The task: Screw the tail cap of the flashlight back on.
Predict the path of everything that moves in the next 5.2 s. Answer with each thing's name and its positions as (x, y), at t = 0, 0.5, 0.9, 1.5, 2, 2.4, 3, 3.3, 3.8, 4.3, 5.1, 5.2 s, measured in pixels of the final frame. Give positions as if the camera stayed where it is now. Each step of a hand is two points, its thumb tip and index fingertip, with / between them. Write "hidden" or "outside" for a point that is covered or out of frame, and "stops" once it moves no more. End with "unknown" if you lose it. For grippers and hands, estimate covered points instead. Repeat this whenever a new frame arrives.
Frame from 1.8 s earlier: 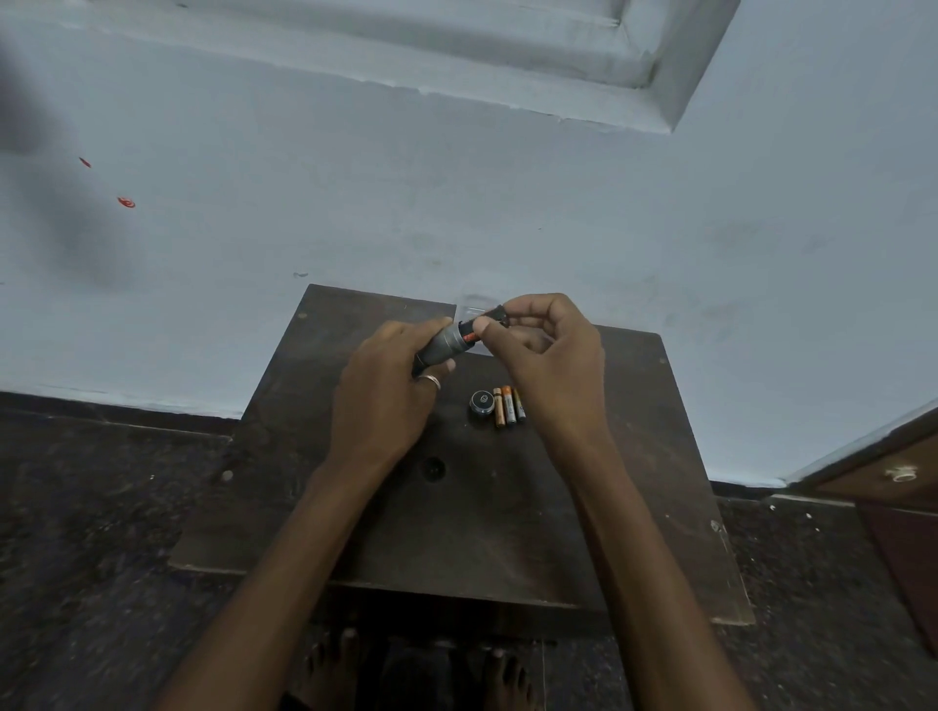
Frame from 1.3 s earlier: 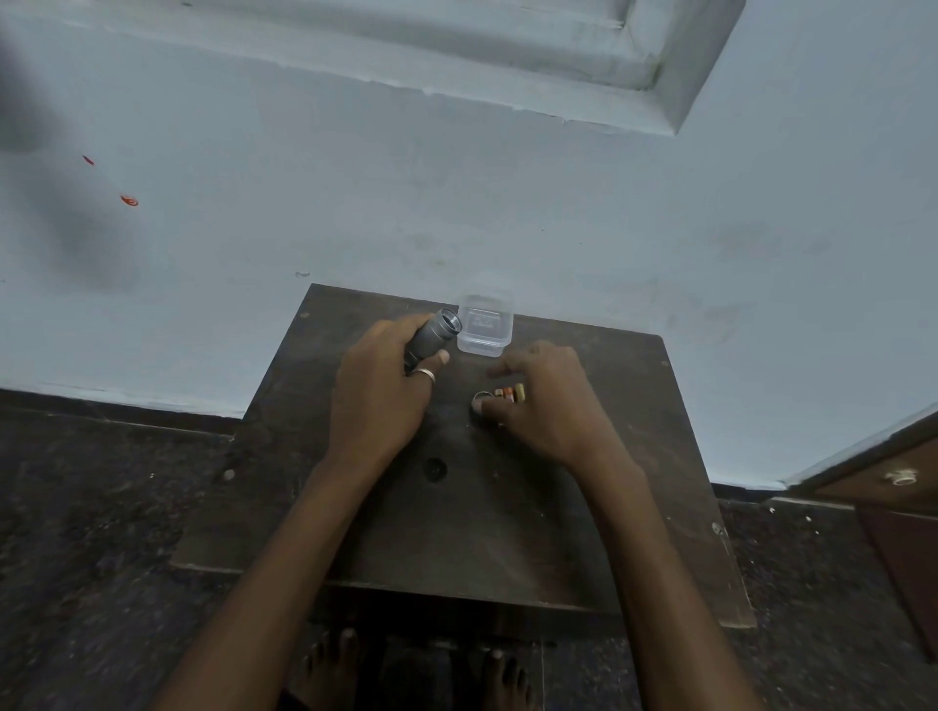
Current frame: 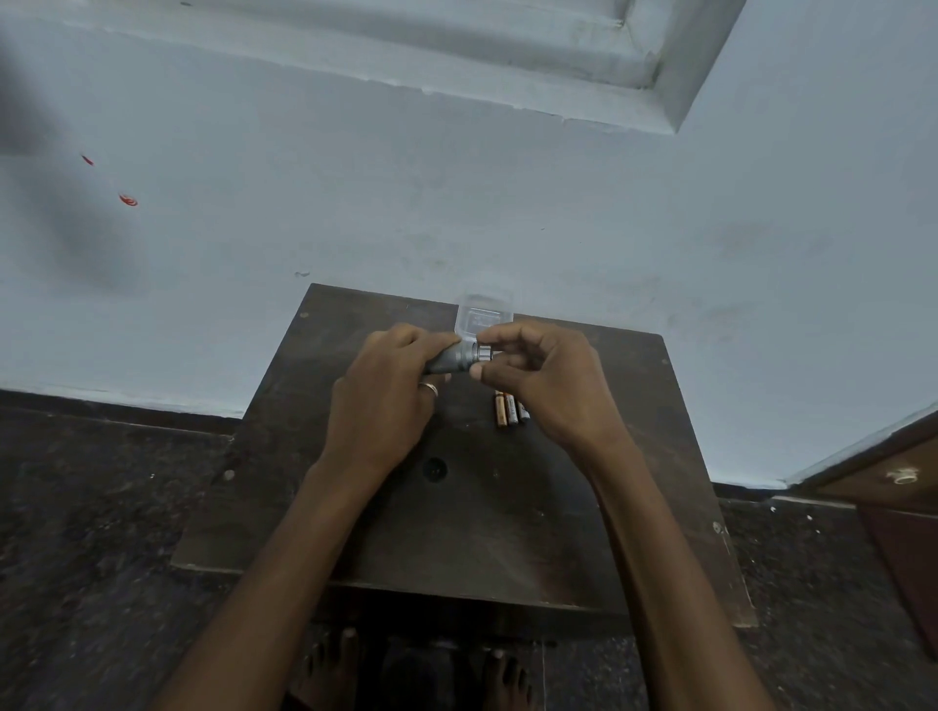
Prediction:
left hand: (431, 374)/(455, 331) (432, 372)/(455, 330) (428, 372)/(456, 329) (417, 377)/(454, 329) (418, 375)/(457, 329) (421, 370)/(453, 329) (412, 376)/(450, 331) stops
right hand: (476, 373)/(477, 341) (481, 375)/(477, 338) (478, 354)/(479, 346) (477, 364)/(480, 371) (488, 329)/(484, 399) (479, 345)/(480, 375) (472, 378)/(475, 345) (474, 369)/(481, 350) (477, 352)/(476, 349) (475, 356)/(471, 372) (476, 374)/(474, 363) (477, 353)/(476, 375)

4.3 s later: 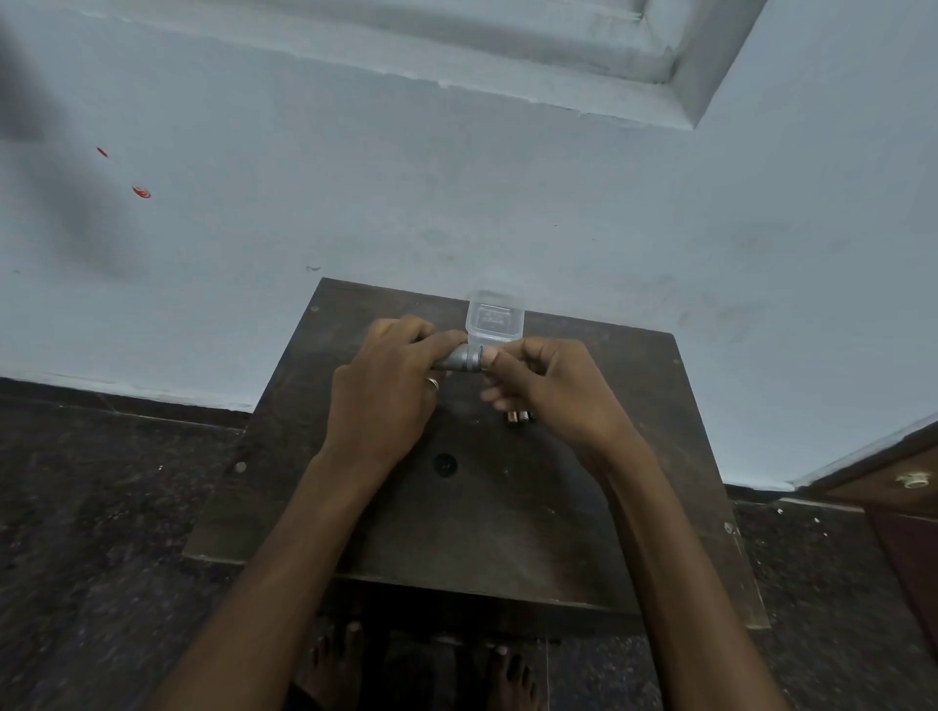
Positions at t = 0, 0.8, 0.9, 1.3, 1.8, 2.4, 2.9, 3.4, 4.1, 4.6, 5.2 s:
silver flashlight: (451, 358) (453, 357) (454, 358) (456, 361) (464, 334) (455, 347) (451, 346) (448, 345) (447, 343) (451, 344) (456, 343)
flashlight tail cap: (487, 358) (490, 353) (489, 356) (491, 356) (520, 341) (507, 353) (506, 351) (505, 351) (504, 347) (504, 351) (511, 353)
left hand: (424, 372)/(461, 326) (424, 374)/(464, 327) (425, 373)/(465, 326) (426, 376)/(468, 329) (405, 347)/(424, 315) (429, 308)/(441, 327) (421, 305)/(436, 329) (420, 305)/(435, 328) (416, 304)/(433, 326) (422, 303)/(438, 326) (427, 303)/(444, 326)
right hand: (488, 352)/(483, 368) (488, 370)/(486, 359) (490, 349)/(488, 372) (476, 360)/(479, 348) (503, 352)/(508, 328) (506, 326)/(498, 372) (500, 368)/(498, 346) (500, 352)/(501, 347) (499, 364)/(501, 341) (505, 337)/(504, 364) (510, 325)/(505, 380)

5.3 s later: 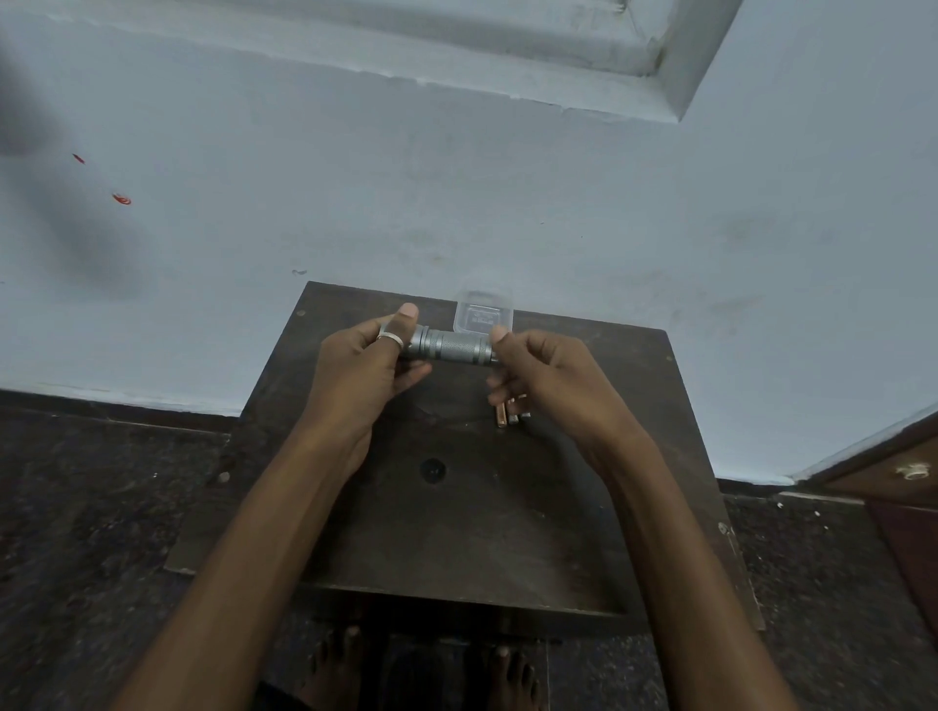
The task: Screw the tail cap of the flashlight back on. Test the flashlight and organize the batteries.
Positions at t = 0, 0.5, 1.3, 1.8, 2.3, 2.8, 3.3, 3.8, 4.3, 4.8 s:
silver flashlight: (438, 344) (438, 343) (430, 340) (440, 340) (453, 335) (463, 336) (485, 332) (503, 321) stops
flashlight tail cap: (494, 349) (493, 348) (486, 346) (495, 344) (502, 330) (518, 324) (539, 318) (558, 310) (572, 304) (566, 303)
left hand: (408, 305)/(427, 328) (407, 304)/(426, 327) (401, 302)/(423, 325) (412, 306)/(428, 322) (422, 313)/(433, 322) (433, 318)/(445, 321) (310, 270)/(390, 303) stops
right hand: (491, 330)/(493, 367) (493, 324)/(492, 375) (487, 317)/(482, 375) (497, 316)/(486, 376) (502, 310)/(504, 324) (486, 313)/(507, 325) (515, 307)/(529, 320) (535, 297)/(554, 306) (549, 292)/(571, 298) (545, 293)/(561, 304)

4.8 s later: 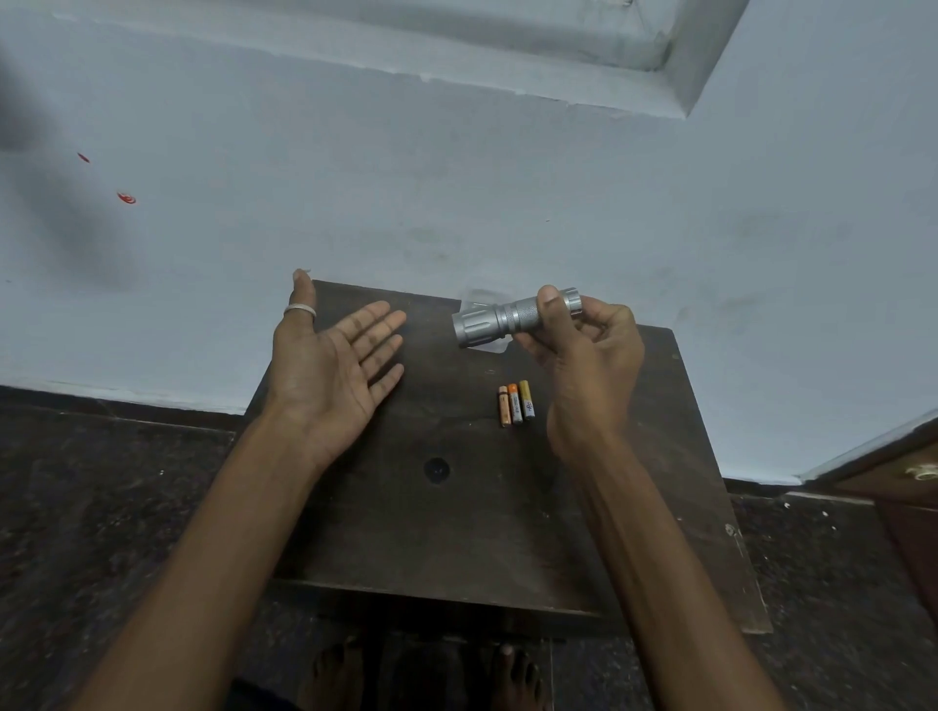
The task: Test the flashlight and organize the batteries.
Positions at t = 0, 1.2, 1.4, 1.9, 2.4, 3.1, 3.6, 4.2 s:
silver flashlight: (514, 317) (504, 320) (503, 320) (503, 309) (503, 287) (504, 318) (502, 317) (543, 314)
flashlight tail cap: (572, 302) (559, 304) (559, 304) (560, 303) (547, 313) (543, 286) (554, 296) (598, 302)
left hand: (311, 269)/(398, 302) (304, 269)/(392, 302) (304, 269)/(392, 302) (306, 271)/(388, 306) (297, 271)/(380, 304) (293, 271)/(376, 303) (305, 271)/(386, 305) (303, 269)/(385, 301)
right hand: (550, 292)/(566, 303) (539, 293)/(549, 303) (540, 292)/(550, 304) (535, 289)/(556, 294) (507, 303)/(551, 302) (514, 296)/(560, 271) (531, 293)/(559, 293) (576, 290)/(596, 300)

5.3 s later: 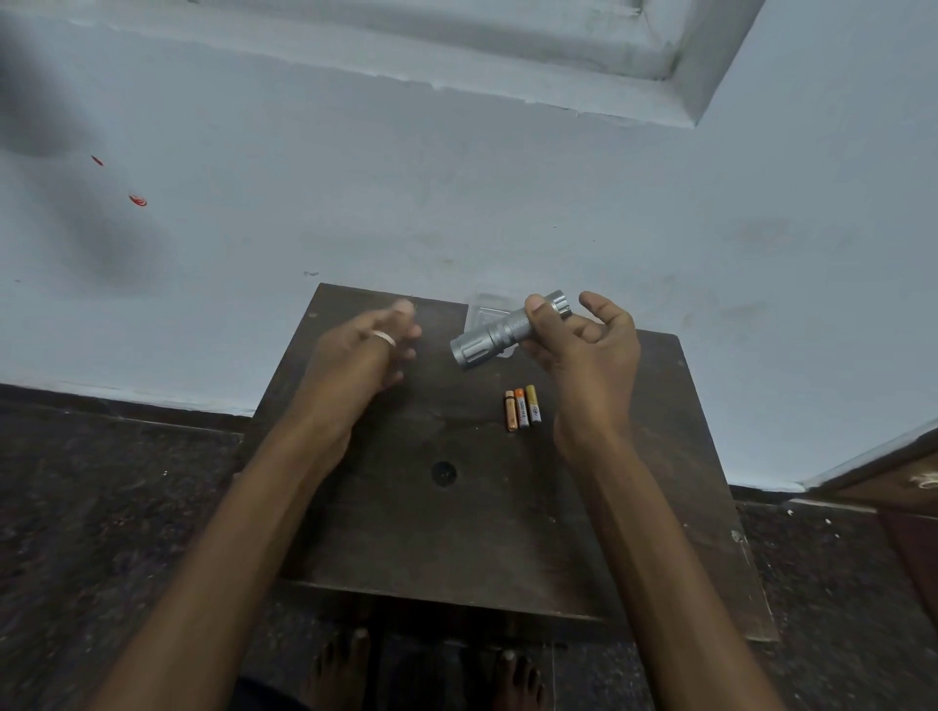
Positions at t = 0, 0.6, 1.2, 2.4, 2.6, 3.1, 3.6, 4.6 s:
silver flashlight: (510, 330) (438, 328) (354, 259) stops
flashlight tail cap: (558, 305) (447, 303) (351, 233) stops
orange AAA battery: (510, 410) (510, 410) (510, 410) (510, 395) (501, 403) (507, 309) hidden hidden
pair of orange and yellow AAA batteries: (528, 406) (528, 406) (528, 406) (525, 390) (523, 392) (527, 388) (492, 308) (483, 313)
left hand: (405, 304)/(420, 315) (416, 377)/(423, 347) (342, 288)/(350, 281) (522, 415)/(500, 403) (499, 407)/(489, 399) (477, 298)/(481, 286) (461, 287)/(462, 267) (461, 297)/(450, 299)
right hand: (536, 300)/(577, 293) (417, 340)/(433, 323) (349, 280)/(358, 279) (528, 399)/(540, 405) (527, 404)/(540, 397) (533, 384)/(539, 383) (506, 310)/(501, 301) (505, 299)/(512, 296)

